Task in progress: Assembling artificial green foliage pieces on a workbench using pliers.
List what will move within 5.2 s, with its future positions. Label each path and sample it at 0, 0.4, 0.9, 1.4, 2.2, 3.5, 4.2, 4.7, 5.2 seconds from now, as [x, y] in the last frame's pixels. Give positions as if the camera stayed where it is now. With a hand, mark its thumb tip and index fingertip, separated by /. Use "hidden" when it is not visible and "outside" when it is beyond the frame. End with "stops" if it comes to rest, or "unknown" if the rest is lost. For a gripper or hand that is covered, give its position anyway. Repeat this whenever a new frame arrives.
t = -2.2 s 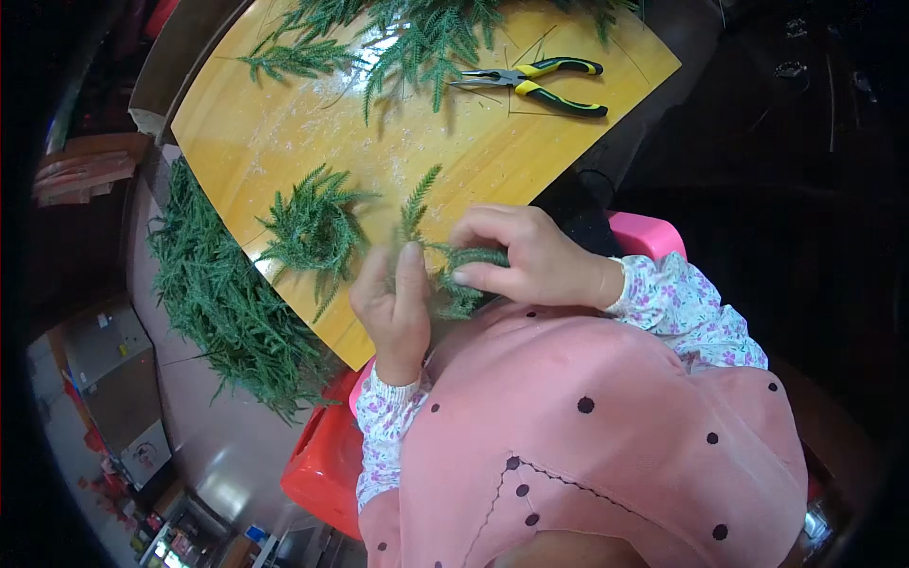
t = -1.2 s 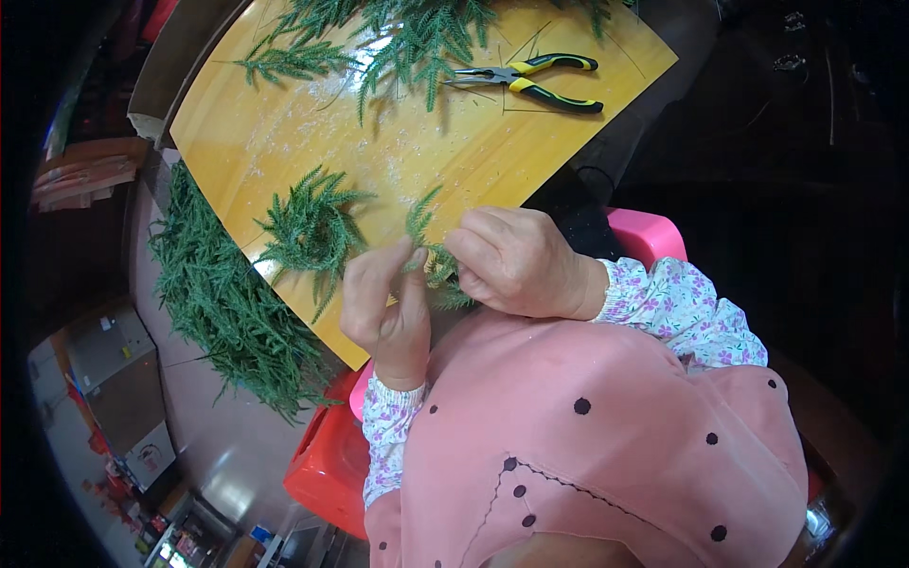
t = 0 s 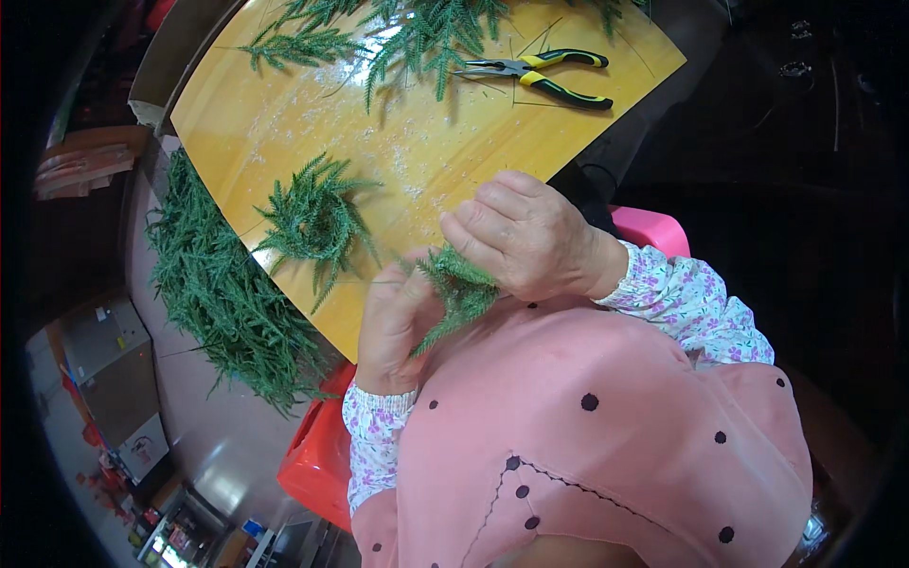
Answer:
green foliage ring: [459, 288] [463, 287] [467, 269] [439, 256] [272, 199] hidden hidden hidden hidden
green wired foliage sprig: [301, 47] [301, 47] [301, 47] [301, 47] [301, 47] [391, 163] [514, 77] [470, 249] [453, 239]
left hand: [427, 269]/[441, 242] [433, 259]/[444, 253] [445, 256]/[437, 245] [411, 258]/[383, 223] [258, 236]/[222, 212] [334, 214]/[385, 201] [350, 271]/[320, 221] [386, 226]/[411, 208] [394, 225]/[387, 200]
right hand: [483, 260]/[452, 223] [490, 261]/[483, 235] [464, 248]/[493, 259] [437, 219]/[453, 234] [426, 147]/[412, 143] [508, 312]/[504, 292] [739, 38]/[683, 8] [550, 254]/[530, 257] [502, 342]/[492, 331]

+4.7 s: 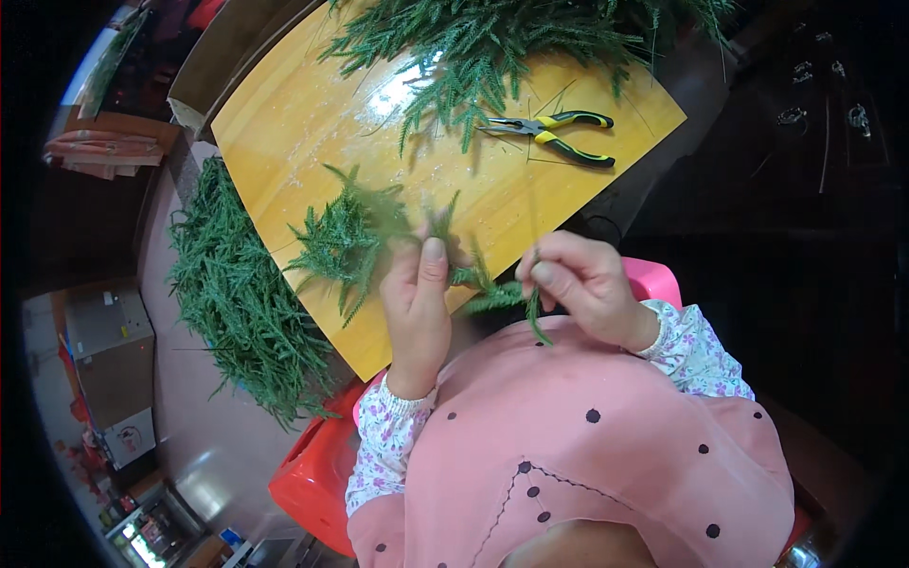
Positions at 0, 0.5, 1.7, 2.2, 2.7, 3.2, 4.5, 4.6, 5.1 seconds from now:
green wired foliage sprig: [480, 281] [465, 271] [469, 266] [475, 268] [473, 274] [485, 298] [484, 287] [484, 290] [476, 280]
left hand: [435, 243]/[449, 234] [437, 245]/[429, 227] [468, 250]/[470, 250] [481, 247]/[485, 263] [482, 248]/[491, 268] [482, 252]/[479, 277] [498, 263]/[481, 283] [490, 263]/[481, 285] [472, 258]/[470, 256]
right hand: [543, 269]/[529, 273] [508, 320]/[502, 314] [505, 236]/[505, 228] [517, 256]/[516, 246] [520, 266]/[515, 250] [515, 268]/[514, 256] [492, 242]/[502, 272] [492, 243]/[502, 273] [515, 265]/[510, 253]

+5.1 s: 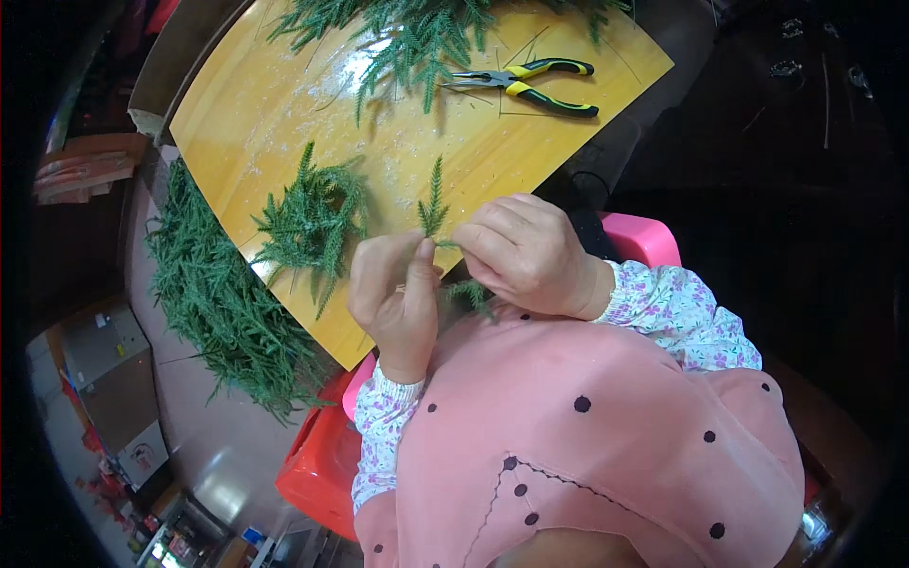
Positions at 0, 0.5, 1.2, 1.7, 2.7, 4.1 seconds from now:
green wired foliage sprig: [452, 258] [469, 285] [467, 282] [479, 285] [446, 243] [428, 275]
left hand: [423, 245]/[419, 244] [436, 266]/[432, 249] [432, 254]/[455, 251] [451, 262]/[440, 253] [401, 266]/[400, 253] [362, 290]/[387, 254]
right hand: [478, 249]/[467, 236] [486, 263]/[467, 241] [477, 257]/[469, 235] [466, 245]/[484, 245] [485, 184]/[475, 173] [547, 97]/[554, 72]

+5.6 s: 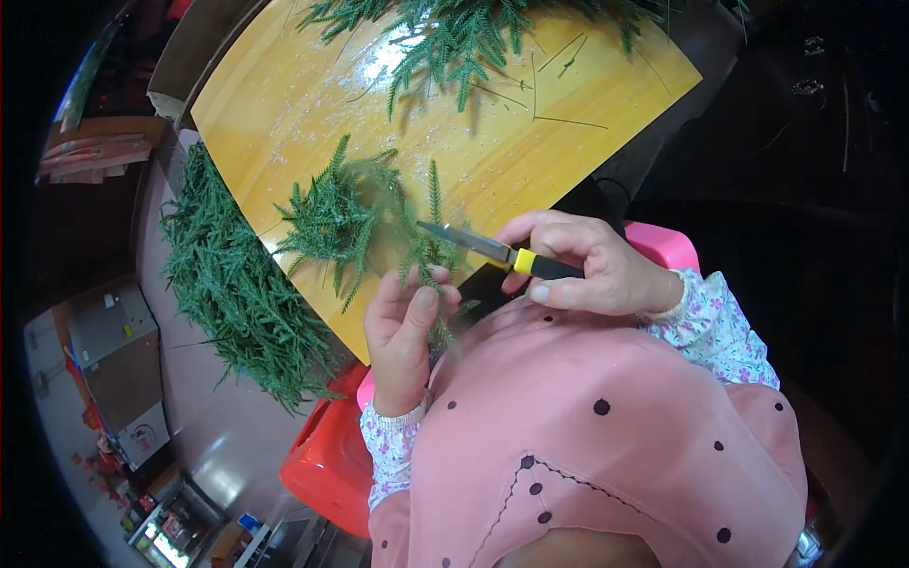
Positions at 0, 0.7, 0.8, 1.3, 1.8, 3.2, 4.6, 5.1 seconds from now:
yellow and black pliers: [520, 260] [524, 240] [527, 234] [514, 245] [505, 241] [555, 189] [680, 135] [661, 162]
green wired foliage sprig: [430, 258] [438, 252] [441, 247] [439, 242] [452, 235] [444, 189] [467, 118] [263, 78]
left hand: [427, 294]/[426, 267] [442, 288]/[450, 265] [444, 285]/[451, 262] [456, 283]/[461, 270] [476, 281]/[481, 262] [517, 225]/[516, 204] [594, 149]/[580, 142] [453, 152]/[430, 148]
right hand: [537, 295]/[548, 280] [552, 261]/[570, 249] [553, 256]/[573, 244] [546, 268]/[557, 254] [536, 260]/[543, 249] [576, 199]/[559, 151] [666, 154]/[635, 140] [654, 183]/[617, 166]

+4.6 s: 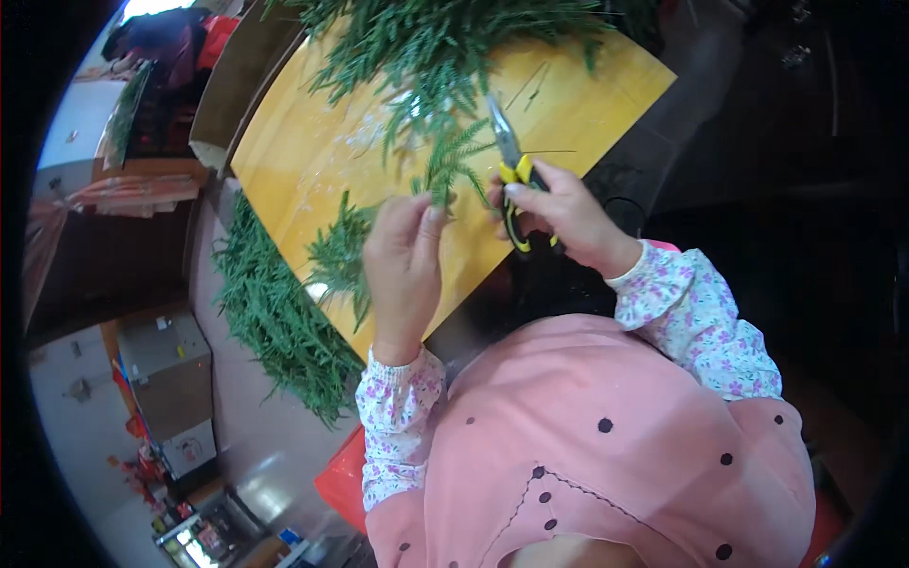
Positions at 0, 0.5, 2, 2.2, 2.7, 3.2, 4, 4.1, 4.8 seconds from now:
yellow and black pliers: [516, 170] [491, 199] [458, 274] [445, 280] [437, 279] [433, 295] [434, 287] [435, 287] [440, 281]
green foliage ring: hidden [368, 251] [396, 288] [394, 297] [404, 281] [395, 293] [397, 286] [399, 285] [431, 271]
green wired foliage sprig: [446, 168] [282, 149] stops
left hand: [432, 207]/[430, 203] [342, 231]/[331, 231] [383, 326]/[392, 309] [388, 324]/[392, 310] [380, 319]/[393, 305] [383, 330]/[390, 319] [387, 325]/[392, 310] [388, 323]/[393, 309] [427, 310]/[429, 294]
right hand: [507, 190]/[493, 183] [490, 218]/[473, 209] [455, 298]/[436, 272] [461, 289]/[432, 262] [464, 276]/[433, 253] [456, 293]/[427, 270] [459, 285]/[432, 263] [460, 284]/[433, 262] [464, 282]/[438, 253]

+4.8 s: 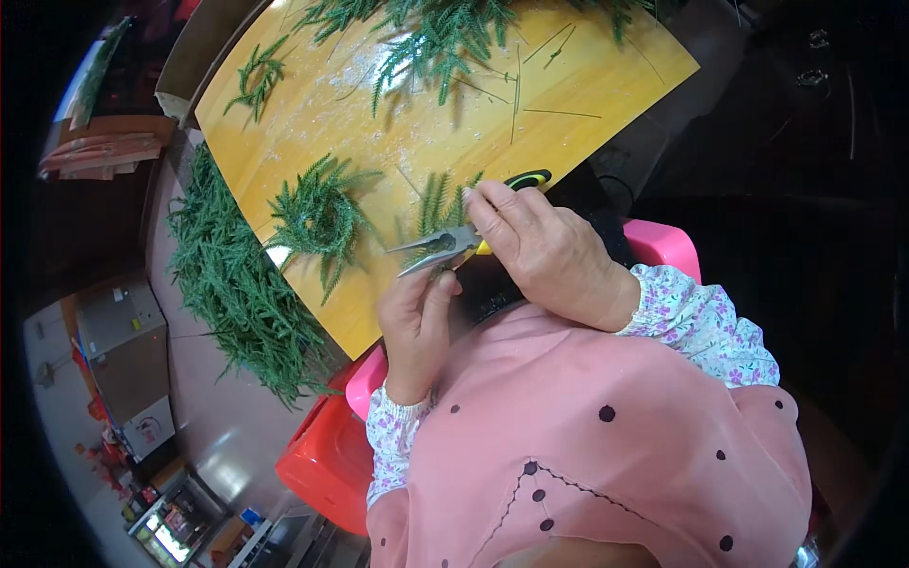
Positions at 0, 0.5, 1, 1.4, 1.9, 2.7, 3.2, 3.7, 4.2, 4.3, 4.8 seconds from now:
yellow and black pliers: [476, 236] [505, 194] [573, 133] [606, 112] [618, 97] [559, 165] [552, 188] [515, 350] [525, 265] [508, 264] [475, 274]
green foliage ring: [440, 227] [448, 195] [478, 139] [506, 109] [370, 62] [262, 89] stops
green foliage ring: hidden hidden hidden hidden hidden [313, 207] [488, 213] [483, 259] [386, 290] [380, 282] [371, 275]
left hand: [449, 277]/[451, 255] [477, 240]/[480, 219] [536, 155]/[532, 161] [583, 109]/[580, 120] [354, 62]/[345, 53] [301, 237]/[296, 232] [480, 246]/[491, 234] [428, 231]/[465, 252] [322, 310]/[357, 296] [342, 304]/[364, 277] [384, 332]/[366, 293]
right hand: [507, 240]/[481, 195] [538, 197]/[519, 152] [599, 150]/[592, 105] [617, 134]/[617, 98] [609, 102]/[580, 97] [554, 177]/[523, 178] [551, 201]/[519, 218] [533, 322]/[512, 313] [503, 285]/[487, 254] [501, 280]/[476, 243] [509, 266]/[464, 230]

